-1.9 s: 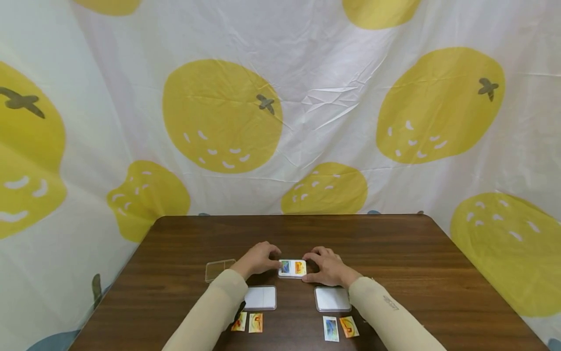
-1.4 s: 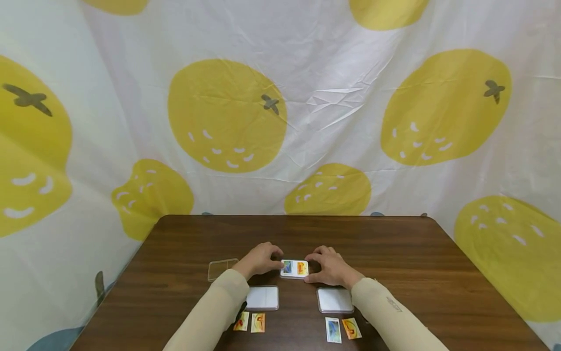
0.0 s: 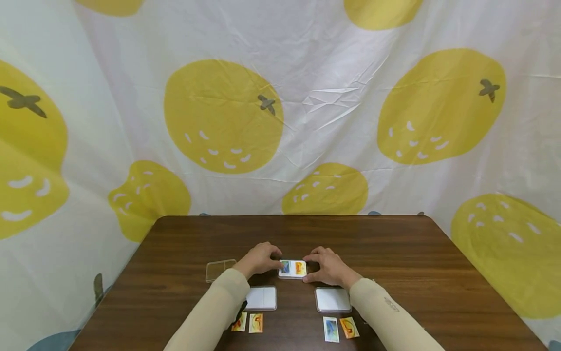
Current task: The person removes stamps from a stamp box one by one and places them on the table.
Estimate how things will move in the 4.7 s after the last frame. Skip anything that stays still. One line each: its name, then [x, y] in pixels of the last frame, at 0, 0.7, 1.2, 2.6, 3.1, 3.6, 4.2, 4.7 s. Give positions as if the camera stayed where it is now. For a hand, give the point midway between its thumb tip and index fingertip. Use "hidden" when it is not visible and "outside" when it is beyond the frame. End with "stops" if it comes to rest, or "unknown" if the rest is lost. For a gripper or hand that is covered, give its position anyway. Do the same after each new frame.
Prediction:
blue postage stamp: [286, 267] [285, 267] [285, 265] [270, 261] [266, 266] [265, 265] [265, 267] [266, 270]
left hand: [286, 257] [285, 259] [285, 258] [268, 252] stops

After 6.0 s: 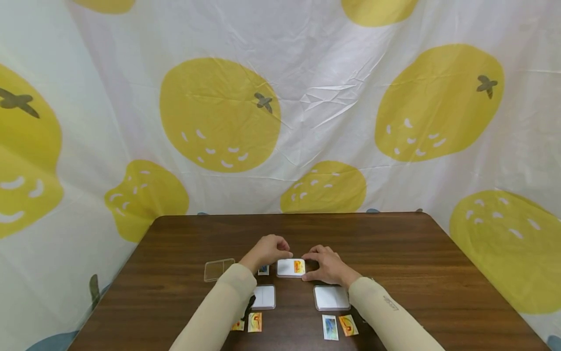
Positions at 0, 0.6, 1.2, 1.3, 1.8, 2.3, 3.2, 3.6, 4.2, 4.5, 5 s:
orange and yellow postage stamp: [299, 266] [299, 266] [299, 266] [299, 266] [298, 266] [298, 266] [297, 264] [297, 263] [298, 260] [294, 255] [275, 253]
left hand: [292, 249] [297, 254] [298, 256] [298, 256] [298, 257] [298, 257] [297, 258] [298, 257] [297, 252] [293, 249] [275, 247]

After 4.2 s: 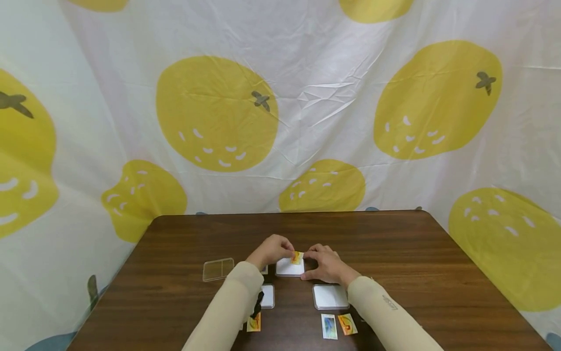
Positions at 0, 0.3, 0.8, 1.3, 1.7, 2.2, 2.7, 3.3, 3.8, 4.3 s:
orange and yellow postage stamp: [296, 258] [292, 254] [273, 252] [254, 255] [247, 261] [247, 264] stops
left hand: [295, 251] [291, 248] [273, 245] [256, 248] [248, 253] [248, 256] [248, 256] [247, 256] [244, 252] [233, 252]

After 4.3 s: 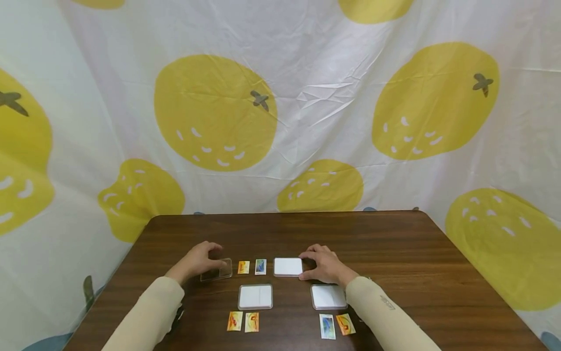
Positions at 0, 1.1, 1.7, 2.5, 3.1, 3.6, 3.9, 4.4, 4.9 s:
clear plastic box lid: [216, 270] [216, 268] [217, 267] [232, 255] [253, 251] [267, 252] [274, 253] [282, 257] [285, 260]
left hand: [231, 253] [219, 265] [219, 264] [235, 253] [255, 249] [269, 249] [275, 251] [282, 253] [283, 256]
right hand: [301, 261] [301, 262] [301, 262] [301, 261] [301, 262] [301, 255] [297, 248] [296, 251] [297, 254]

